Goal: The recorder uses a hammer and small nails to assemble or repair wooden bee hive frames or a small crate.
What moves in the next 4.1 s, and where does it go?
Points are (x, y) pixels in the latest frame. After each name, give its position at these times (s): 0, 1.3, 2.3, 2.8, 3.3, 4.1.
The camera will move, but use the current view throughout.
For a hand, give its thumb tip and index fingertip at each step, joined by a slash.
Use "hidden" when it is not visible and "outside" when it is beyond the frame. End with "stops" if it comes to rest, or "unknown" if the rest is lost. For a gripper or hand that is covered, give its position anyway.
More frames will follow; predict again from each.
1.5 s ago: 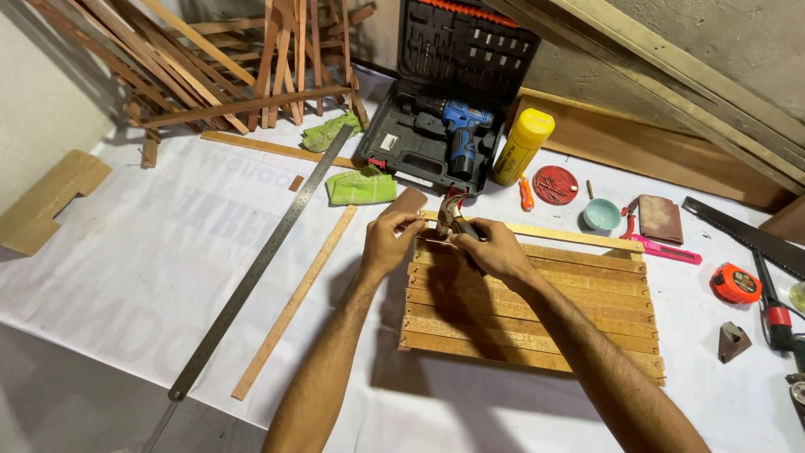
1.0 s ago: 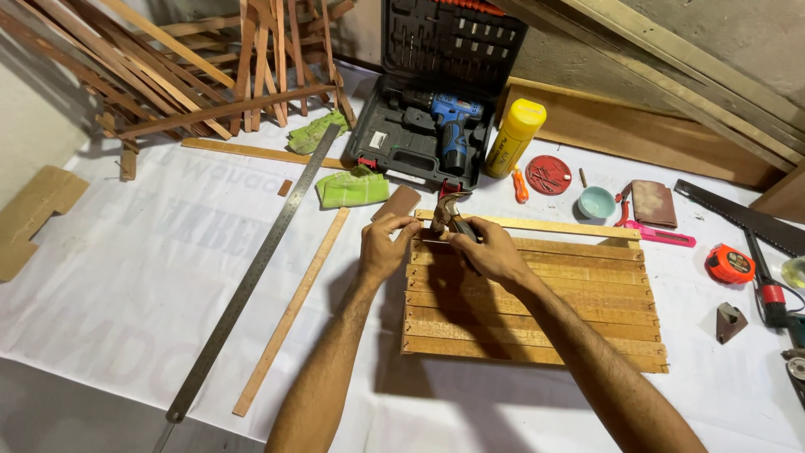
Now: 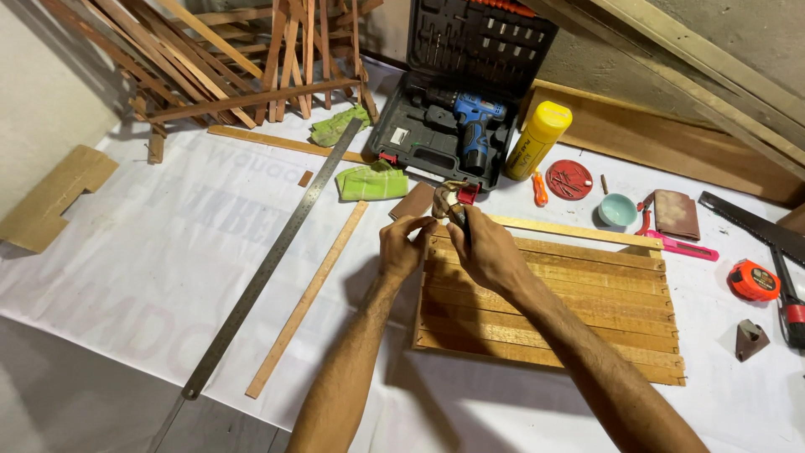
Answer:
claw hammer with black handle: (458, 214) (457, 218) (454, 216) (451, 219) (463, 205) (450, 182)
left hand: (435, 223)/(432, 218) (430, 227)/(416, 222) (432, 230)/(416, 224) (429, 230)/(414, 225) (426, 230)/(416, 223) (431, 210)/(431, 200)
right hand: (451, 223)/(460, 215) (453, 233)/(461, 230) (452, 219)/(459, 217) (450, 222)/(458, 219) (468, 211)/(472, 187) (428, 169)/(445, 186)

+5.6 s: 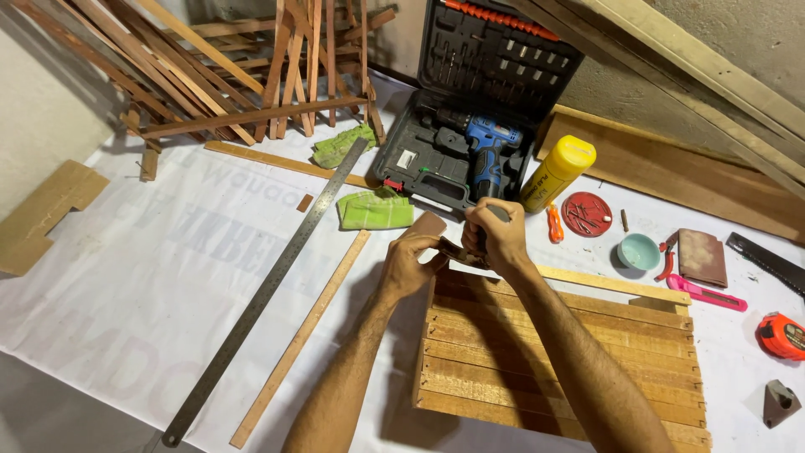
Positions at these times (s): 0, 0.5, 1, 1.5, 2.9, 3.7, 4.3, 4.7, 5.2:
claw hammer with black handle: (481, 244) (495, 255) (506, 266) (531, 288) (474, 256) (480, 257) (483, 255) (473, 259) (578, 280)
pale thin wooden slat: (566, 277) (576, 279) (582, 289) (579, 291) (579, 292) (585, 292) (578, 287) (580, 291) (639, 302)
left hand: (446, 259)/(447, 245) (447, 258)/(449, 248) (445, 257)/(444, 251) (447, 259)/(447, 257) (443, 259)/(441, 252) (435, 260)/(439, 254) (433, 261)/(435, 254) (429, 259)/(433, 251) (497, 244)/(499, 237)
right hand: (472, 209)/(482, 228) (482, 212)/(483, 233) (499, 216)/(499, 239) (534, 273)/(539, 271) (476, 281)/(485, 252) (479, 276)/(481, 252) (480, 279)/(486, 257) (477, 281)/(480, 262) (580, 279)/(562, 270)

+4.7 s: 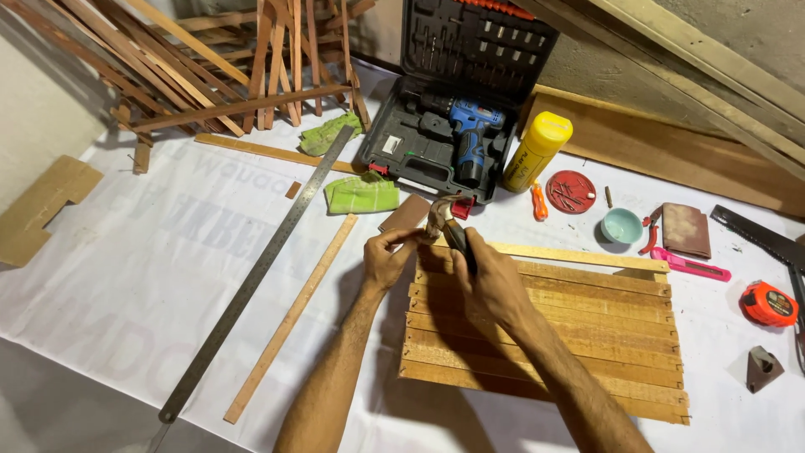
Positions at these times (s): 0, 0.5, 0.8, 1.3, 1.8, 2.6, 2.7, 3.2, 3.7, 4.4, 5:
claw hammer with black handle: (454, 234) (549, 245) (681, 258) (710, 242) (706, 238) (714, 247) (712, 245) (665, 254) (665, 249) (655, 251) (664, 252)
pale thin wooden slat: (548, 253) (592, 253) (592, 253) (635, 238) (638, 234) (633, 254) (632, 253) (607, 257) (596, 255) (578, 255) (562, 255)
left hand: (415, 238)/(418, 231) (475, 218)/(477, 211) (595, 240)/(597, 234) (658, 233)/(646, 236) (677, 257)/(654, 245) (671, 271)/(662, 258) (671, 273)/(660, 265) (662, 277)/(646, 266) (655, 271)/(655, 256) (641, 271)/(653, 250) (639, 274)/(630, 259)
right hand: (459, 254)/(462, 237) (550, 243)/(534, 237) (675, 239)/(672, 236) (751, 184)/(725, 212) (737, 200)/(725, 215) (742, 203)/(729, 241) (732, 204)/(721, 242) (779, 210)/(714, 227) (744, 191)/(673, 205) (749, 190)/(674, 212) (763, 190)/(675, 212)

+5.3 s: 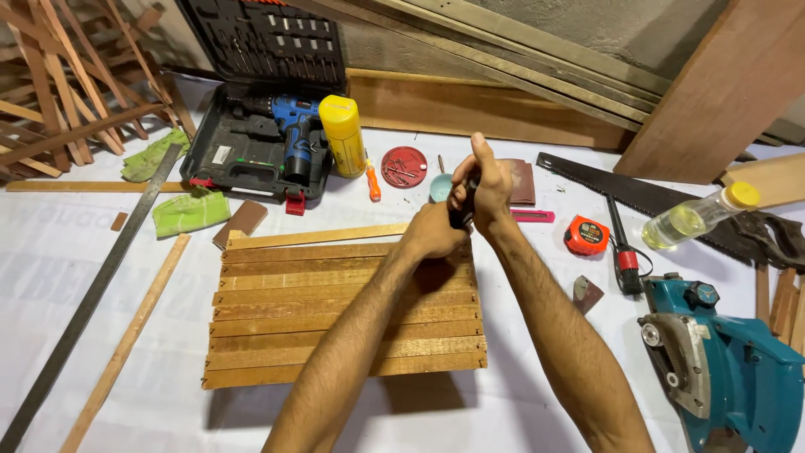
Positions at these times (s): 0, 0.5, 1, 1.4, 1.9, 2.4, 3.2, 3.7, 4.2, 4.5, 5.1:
claw hammer with black handle: (464, 205) (446, 218) (456, 214) (462, 217) (502, 204) (507, 242) (492, 204) (513, 210) (512, 239) (511, 239) (489, 218)
left hand: (463, 232)/(454, 217) (465, 235)/(459, 236) (465, 232)/(465, 219) (468, 241)/(465, 224) (484, 207)/(472, 192) (497, 231)/(502, 203) (454, 220)/(456, 212) (456, 223)/(455, 216) (455, 226)/(454, 220) (454, 225)/(455, 220) (458, 224)/(452, 212)
right hand: (482, 139)/(459, 181) (433, 185)/(439, 222) (436, 205)/(444, 198) (452, 204)/(464, 199) (522, 184)/(516, 184) (496, 261)/(487, 260) (478, 194)/(483, 212) (504, 195)/(504, 214) (505, 223)/(497, 241) (516, 219)/(503, 236) (488, 226)/(494, 216)

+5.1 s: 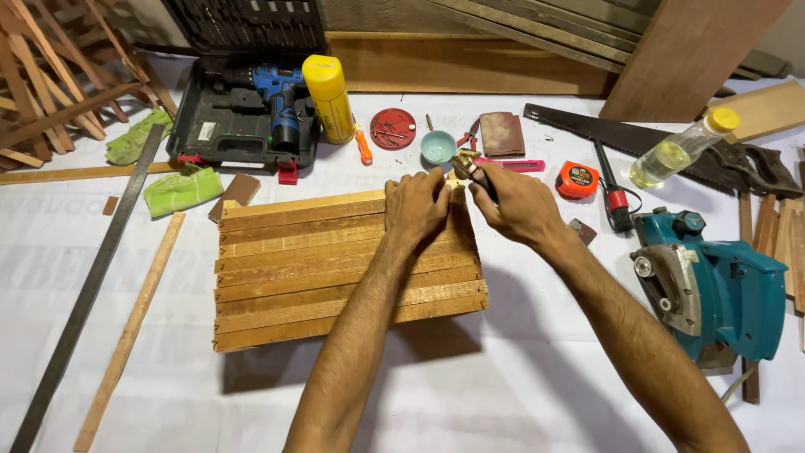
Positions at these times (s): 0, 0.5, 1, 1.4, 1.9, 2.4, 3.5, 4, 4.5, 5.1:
claw hammer with black handle: (478, 177) (479, 181) (475, 181) (469, 185) (459, 208) (458, 205) (480, 182) (446, 213) (452, 208) (454, 206)
left hand: (449, 189)/(442, 177) (450, 189)/(445, 186) (452, 190)/(446, 185) (425, 182)/(432, 176) (416, 184)/(406, 205) (415, 183)/(405, 208) (428, 188)/(406, 206) (417, 191)/(410, 198) stops
right hand: (478, 185)/(483, 176) (475, 196)/(484, 176) (472, 195)/(484, 184) (467, 201)/(471, 173) (462, 226)/(457, 198) (452, 222)/(454, 197) (475, 199)/(483, 173) (441, 237)/(442, 206) (440, 227)/(446, 200) (444, 222)/(454, 196)

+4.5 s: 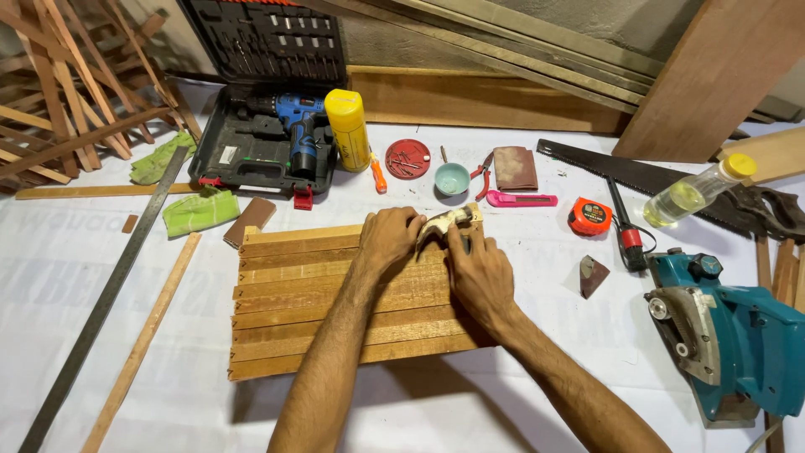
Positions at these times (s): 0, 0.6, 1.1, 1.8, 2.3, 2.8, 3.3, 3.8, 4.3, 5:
claw hammer with black handle: (458, 234) (460, 231) (462, 230) (471, 227) (472, 227) (446, 239) (500, 216) (512, 206) (505, 210) (537, 248)
pale thin wooden slat: (357, 230) (359, 229) (360, 230) (362, 228) (363, 229) (365, 228) (367, 228) (370, 230) (365, 232) (384, 242)
left hand: (425, 216)/(418, 222) (427, 214)/(421, 221) (426, 215)/(423, 221) (428, 213)/(424, 220) (428, 214)/(424, 220) (433, 214)/(428, 219) (435, 214)/(437, 204) (478, 220)/(474, 217) (475, 220)/(473, 217) (491, 243)/(480, 244)
right hand: (446, 252)/(453, 226) (450, 247)/(460, 222) (452, 251)/(461, 224) (452, 253)/(461, 225) (458, 245)/(469, 218) (448, 258)/(445, 226) (494, 231)/(503, 206) (509, 216)/(516, 195) (506, 220)/(513, 198) (530, 258)/(542, 238)

